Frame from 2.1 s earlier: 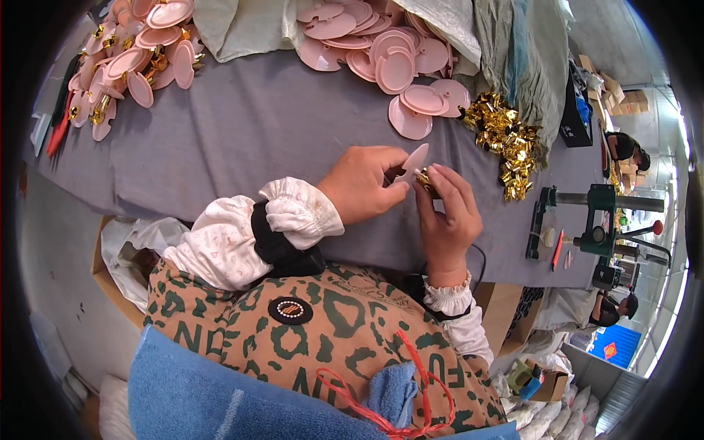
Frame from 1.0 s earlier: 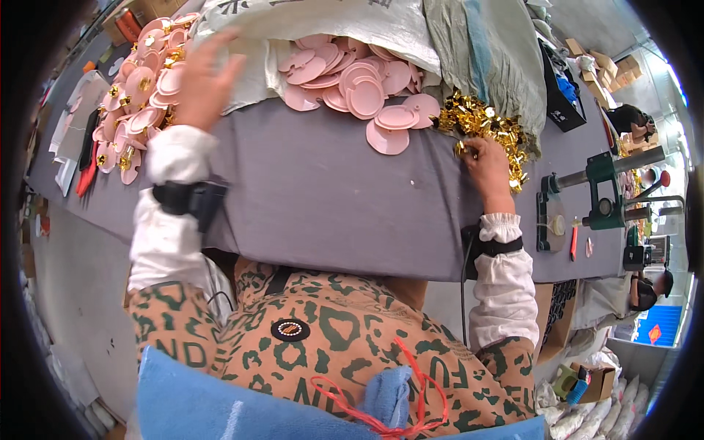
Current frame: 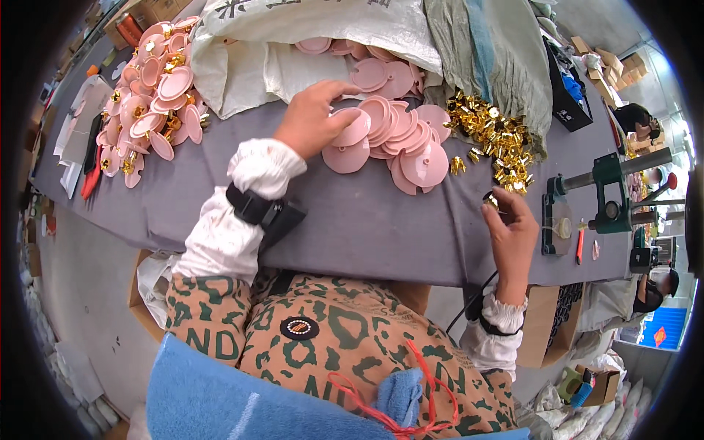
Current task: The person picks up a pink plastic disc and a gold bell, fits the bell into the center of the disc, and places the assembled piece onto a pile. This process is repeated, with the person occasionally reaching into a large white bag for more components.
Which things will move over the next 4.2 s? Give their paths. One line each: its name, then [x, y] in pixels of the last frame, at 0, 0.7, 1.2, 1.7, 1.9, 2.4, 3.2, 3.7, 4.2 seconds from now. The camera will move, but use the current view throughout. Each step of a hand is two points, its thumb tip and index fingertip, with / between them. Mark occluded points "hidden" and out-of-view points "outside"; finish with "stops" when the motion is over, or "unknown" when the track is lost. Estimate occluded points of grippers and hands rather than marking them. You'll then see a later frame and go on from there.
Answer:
pink plastic disc: hidden hidden [402, 166] [411, 193] [414, 194] [404, 203] [341, 152] hidden hidden
gold bell: [491, 201] [428, 217] [446, 202] [427, 203] [427, 207] [419, 214] [353, 156] hidden hidden
pink plastic disc: hidden hidden [321, 135] [321, 135] [321, 135] [321, 135] [320, 140] [319, 143] [348, 138]
left hand: [357, 115]/[359, 86] [379, 130]/[383, 90] [395, 162]/[405, 135] [415, 195]/[416, 172] [415, 212]/[419, 175] [408, 190]/[410, 184] [334, 175]/[333, 130] [309, 146]/[318, 111] [359, 148]/[349, 134]
right hand: [486, 207]/[494, 191] [426, 225]/[431, 205] [440, 214]/[450, 191] [423, 214]/[429, 194] [422, 221]/[428, 200] [416, 223]/[421, 201] [425, 200]/[429, 181] [455, 180]/[458, 158] [456, 171]/[459, 154]

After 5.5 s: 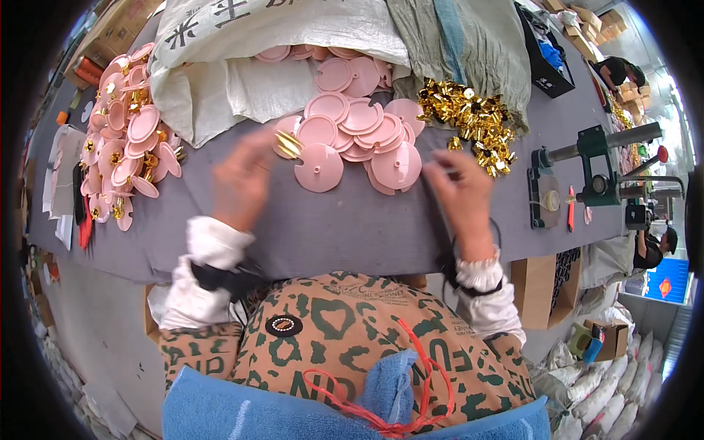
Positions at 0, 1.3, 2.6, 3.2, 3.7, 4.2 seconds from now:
pink plastic disc: [318, 167] [369, 181] hidden hidden hidden hidden
gold bell: [454, 143] [376, 188] hidden hidden hidden hidden
pink plastic disc: hidden hidden [345, 163] [375, 177] [403, 177] [403, 174]
gold bell: hidden hidden hidden [466, 186] [438, 184] [418, 188]
gold bell: hidden hidden [464, 178] [445, 192] stops
left hand: [262, 154]/[269, 134] [362, 199]/[368, 181] [345, 170]/[344, 159] [359, 174]/[360, 169] [394, 185]/[388, 177] [399, 199]/[393, 186]
right hand: [426, 171]/[432, 157] [378, 197]/[380, 182] [460, 186]/[464, 176] [467, 193]/[472, 178] [432, 196]/[440, 188] [416, 199]/[426, 180]

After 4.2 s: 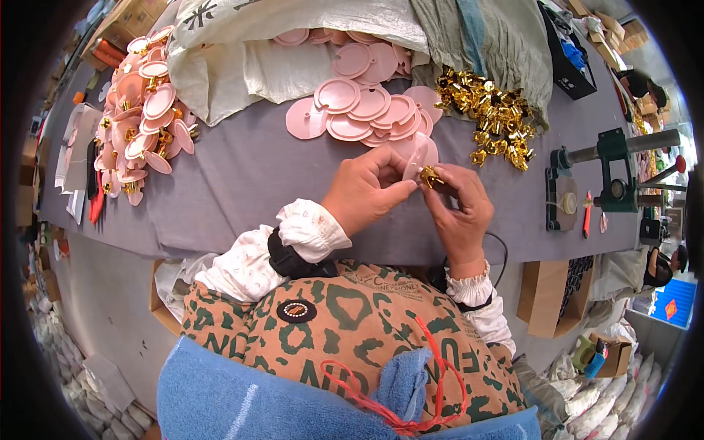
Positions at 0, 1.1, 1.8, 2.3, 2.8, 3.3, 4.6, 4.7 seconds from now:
pink plastic disc: [416, 161] [411, 172] [418, 179] [291, 121] hidden hidden hidden hidden
gold bell: [430, 176] [432, 184] [430, 189] [307, 122] hidden hidden hidden hidden
pink plastic disc: hidden [336, 95] [336, 95] [336, 95] [333, 96] [382, 115] hidden hidden
gold bell: hidden hidden hidden hidden [492, 154] [440, 156] hidden hidden
left hand: [410, 186]/[405, 172] [408, 188]/[401, 179] [405, 198]/[418, 184] [279, 129]/[277, 122] [322, 112]/[325, 90] [373, 122]/[380, 121] [196, 88]/[190, 74] [279, 108]/[271, 92]
right hand: [428, 187]/[439, 168] [424, 195]/[435, 177] [422, 194]/[421, 184] [463, 174]/[461, 159] [486, 163]/[491, 152] [439, 167]/[449, 151] [457, 189]/[463, 184] [461, 193]/[466, 191]

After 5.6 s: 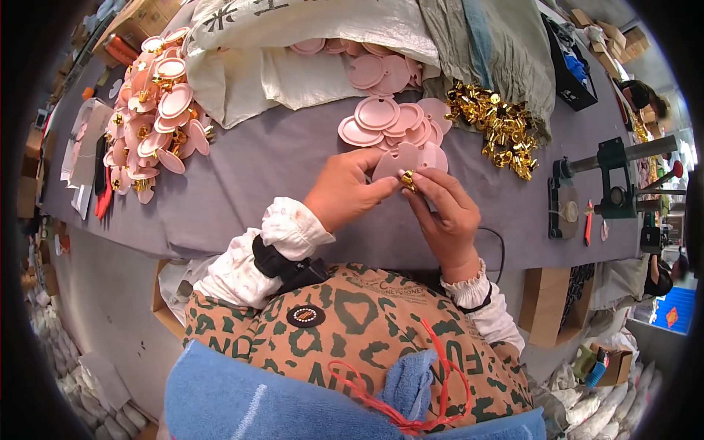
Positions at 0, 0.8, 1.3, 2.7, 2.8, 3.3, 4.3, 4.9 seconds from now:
pink plastic disc: [394, 169] [413, 175] [203, 62] hidden hidden hidden hidden hidden
gold bell: [407, 179] [419, 184] [220, 66] hidden hidden hidden hidden hidden
pink plastic disc: [376, 112] [376, 112] [376, 112] [422, 159] [423, 157] [433, 168] hidden hidden
pink plastic disc: [360, 131] [360, 131] [360, 131] [360, 131] [360, 131] [360, 131] [387, 122] [428, 164]
gold bell: hidden hidden hidden [453, 203] [454, 206] [450, 207] [444, 208] [432, 182]
left hand: [395, 181]/[395, 173] [404, 190]/[409, 178] [202, 76]/[207, 59] [421, 173]/[422, 169] [421, 171]/[422, 165] [418, 184]/[432, 168] [372, 141]/[375, 127] [415, 186]/[422, 171]
right hand: [411, 191]/[417, 176] [420, 192]/[429, 176] [469, 180]/[477, 164] [435, 183]/[444, 171] [437, 183]/[444, 174] [437, 186]/[439, 173] [446, 215]/[450, 201] [433, 191]/[440, 173]

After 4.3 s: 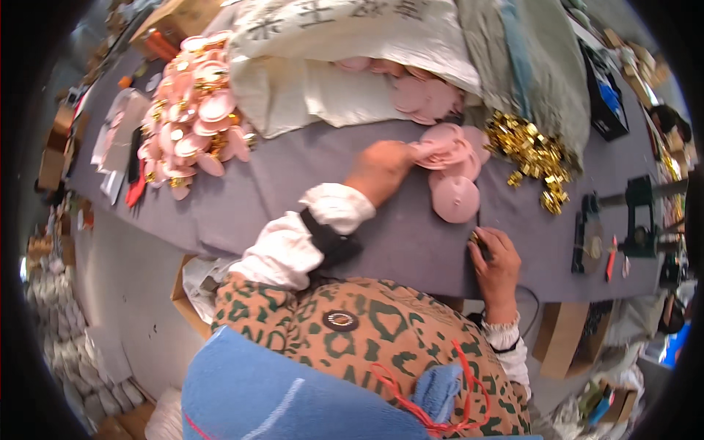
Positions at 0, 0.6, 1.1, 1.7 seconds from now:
pink plastic disc: [429, 151] [464, 198] [476, 208] [246, 58]
gold bell: [475, 238] [467, 213] [475, 224] [257, 64]
left hand: [412, 166]/[416, 152] [451, 216]/[458, 202] [453, 224]/[474, 208] [242, 77]/[242, 64]
right hand: [476, 245]/[481, 231] [467, 222]/[475, 206] [477, 224]/[479, 209] [508, 187]/[517, 176]

